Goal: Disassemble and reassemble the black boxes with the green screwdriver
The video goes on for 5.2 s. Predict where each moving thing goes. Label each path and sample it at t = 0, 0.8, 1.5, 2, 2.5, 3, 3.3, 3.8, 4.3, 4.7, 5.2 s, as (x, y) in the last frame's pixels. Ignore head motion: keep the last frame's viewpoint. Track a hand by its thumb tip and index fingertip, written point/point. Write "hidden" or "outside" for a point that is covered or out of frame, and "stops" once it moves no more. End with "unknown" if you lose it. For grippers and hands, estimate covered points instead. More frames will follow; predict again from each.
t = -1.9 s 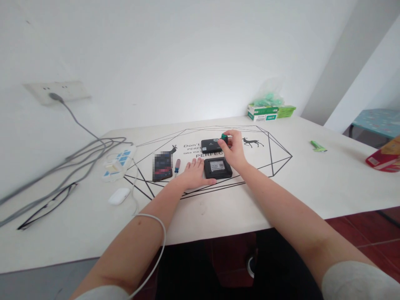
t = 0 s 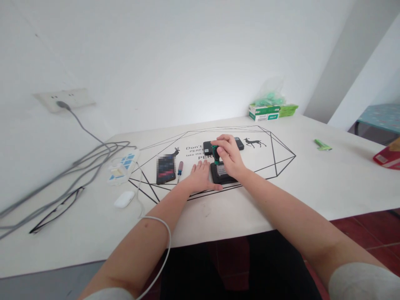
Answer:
right hand: (219, 148)/(211, 145) (210, 153)/(208, 148) (215, 147)/(220, 144) (210, 154)/(214, 147) (210, 153)/(213, 145) (216, 146)/(219, 144) (210, 153)/(213, 146) (210, 153)/(218, 146) (212, 150)/(212, 145) (208, 154)/(216, 145) (217, 148)/(212, 146)

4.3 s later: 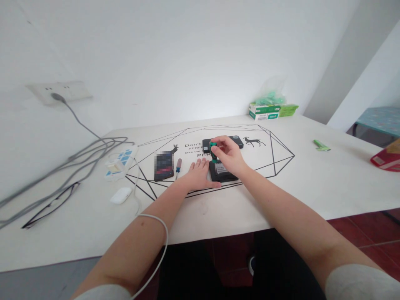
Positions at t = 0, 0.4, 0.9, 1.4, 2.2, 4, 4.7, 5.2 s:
green-handled screwdriver: (214, 153) (217, 151) (214, 153) (215, 152) (214, 153) (213, 152) (225, 143) (221, 147)
black box: (223, 171) (223, 171) (223, 170) (223, 170) (223, 171) (223, 172) (230, 176) (230, 176)
right hand: (211, 147)/(212, 143) (208, 152)/(215, 143) (217, 146)/(212, 144) (210, 150)/(212, 144) (214, 146)/(211, 144) (208, 155)/(210, 144) (218, 141)/(225, 134) (223, 139)/(221, 136)

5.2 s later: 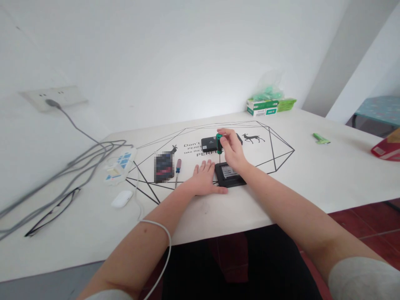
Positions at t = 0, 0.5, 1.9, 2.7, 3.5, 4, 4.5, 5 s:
right hand: (221, 138)/(219, 134) (219, 138)/(217, 136) (214, 141)/(216, 136) (214, 142)/(216, 137) (211, 145)/(215, 139) (218, 141)/(217, 135) (213, 143)/(217, 136) (212, 144)/(216, 137)

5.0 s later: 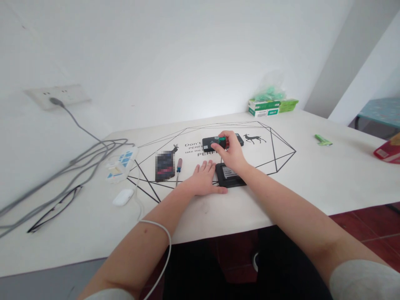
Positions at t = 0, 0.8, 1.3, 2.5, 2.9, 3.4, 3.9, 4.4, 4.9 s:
green-handled screwdriver: (222, 145) (218, 144) (218, 144) hidden hidden (246, 156) stops
black box: (231, 175) (230, 175) (230, 175) (231, 174) (233, 175) (204, 149) (206, 152) (198, 151) (191, 151)
left hand: (230, 192)/(215, 163) (229, 192)/(215, 163) (228, 191)/(215, 163) (228, 193)/(217, 157) (234, 191)/(229, 163) (208, 153)/(199, 147) (210, 155)/(198, 145) (201, 154)/(198, 150) (193, 152)/(190, 149)
right hand: (213, 144)/(217, 137) (213, 145)/(214, 136) (213, 146)/(217, 136) (240, 153)/(240, 149) (229, 148)/(231, 151) (216, 145)/(212, 148) unknown

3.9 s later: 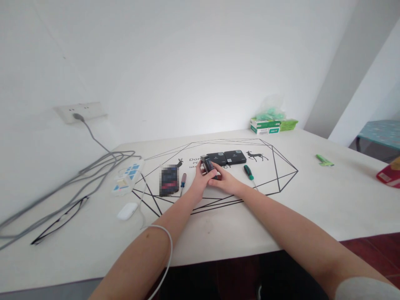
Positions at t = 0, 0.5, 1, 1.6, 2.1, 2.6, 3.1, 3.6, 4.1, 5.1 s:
black box: (211, 168) (203, 167) (196, 166) (196, 166) (196, 165) (198, 161) stops
left hand: (215, 172)/(203, 161) (206, 170)/(203, 166) (198, 167)/(196, 164) (196, 167)/(197, 165) (191, 164)/(195, 166) (192, 164)/(195, 167) (193, 164)/(195, 165) (194, 164)/(197, 165) (198, 168)/(198, 166) (198, 169)/(197, 166)

